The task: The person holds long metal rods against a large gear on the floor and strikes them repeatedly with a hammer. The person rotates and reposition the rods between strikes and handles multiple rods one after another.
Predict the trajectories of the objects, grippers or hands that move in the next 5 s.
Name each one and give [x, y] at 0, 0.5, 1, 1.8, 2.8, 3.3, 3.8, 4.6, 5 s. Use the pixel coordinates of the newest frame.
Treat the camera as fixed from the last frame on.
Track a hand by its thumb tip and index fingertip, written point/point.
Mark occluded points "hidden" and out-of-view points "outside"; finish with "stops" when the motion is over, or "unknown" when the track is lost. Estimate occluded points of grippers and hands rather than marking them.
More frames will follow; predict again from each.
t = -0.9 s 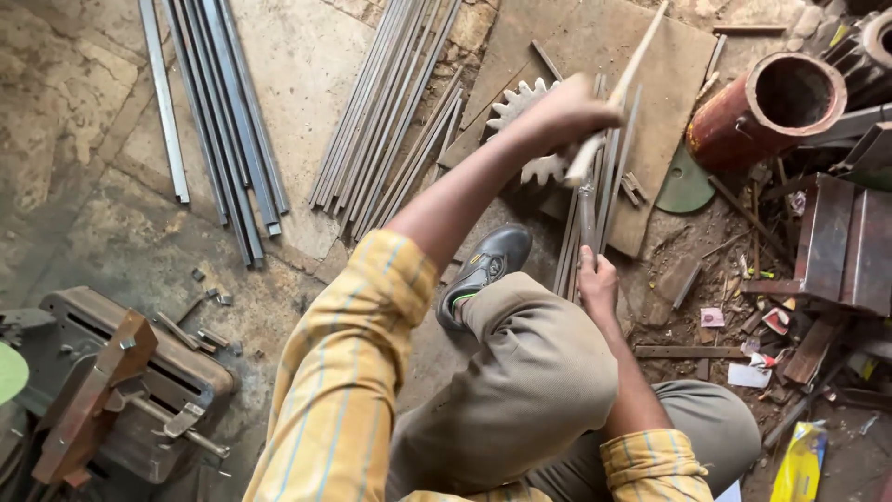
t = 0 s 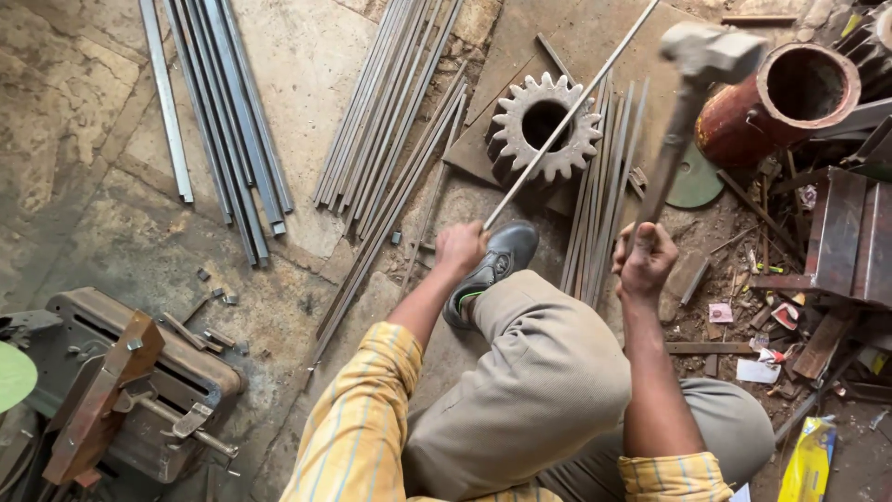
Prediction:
long thin square metal rod: [569, 116] [583, 122] [644, 105] [575, 128] [543, 178] [535, 184] [667, 144] [550, 163] [533, 190]
metal-handled hammer: [675, 146] [608, 188] [594, 200] [607, 202] [646, 150] [600, 195] [597, 202] [605, 197] [679, 146]
left hand: [489, 234]/[479, 235] [496, 261]/[484, 260] [638, 156]/[653, 181] [544, 202]/[530, 207] [461, 279]/[456, 278] [498, 250]/[490, 250] [657, 131]/[687, 152] [532, 187]/[533, 206] [461, 277]/[463, 284]
right hand: [650, 227]/[627, 238] [603, 238]/[600, 258] [596, 245]/[590, 271] [610, 246]/[588, 273] [635, 216]/[622, 235] [603, 243]/[598, 270] [602, 245]/[594, 271] [614, 240]/[591, 269] [653, 227]/[630, 240]

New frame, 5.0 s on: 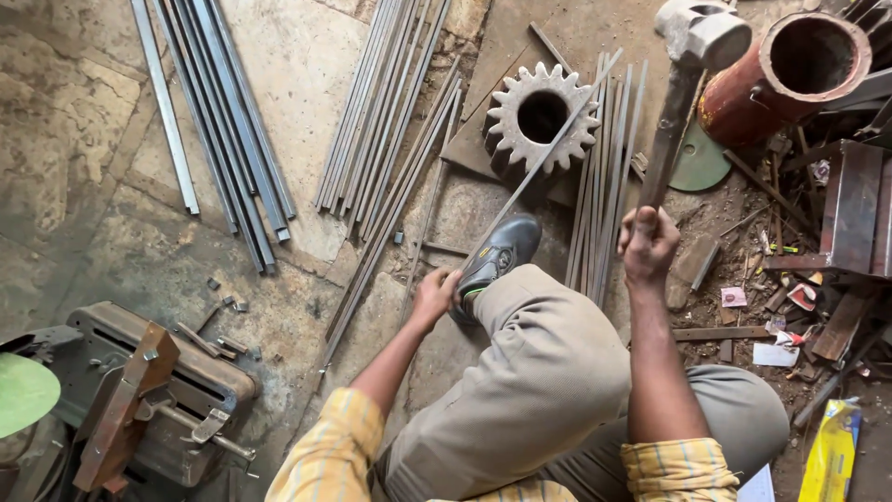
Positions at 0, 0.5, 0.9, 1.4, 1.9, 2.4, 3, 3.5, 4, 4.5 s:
long thin square metal rod: [527, 181] [513, 201] [507, 203] [552, 133] [707, 102] [717, 93] [697, 92] [563, 121] [570, 123] [594, 113]
metal-handled hammer: [672, 128] [668, 114] [619, 156] [600, 180] [594, 171] [595, 175] [593, 170] [614, 161] [598, 168] [601, 188]
left hand: [459, 273]/[461, 281] [433, 310]/[432, 318] [423, 316]/[420, 326] [516, 198]/[519, 210] [717, 173]/[769, 182] [728, 141]/[761, 202] [709, 146]/[742, 189] [487, 230]/[483, 243] [486, 242]/[480, 251] [551, 196]/[560, 212]
right hand: [649, 213]/[627, 227] [659, 193]/[634, 217] [618, 206]/[606, 236] [606, 222]/[605, 255] [609, 222]/[601, 224] [607, 225]/[603, 245] [608, 226]/[597, 254] [621, 219]/[602, 247] [599, 220]/[602, 243] [603, 236]/[601, 265]

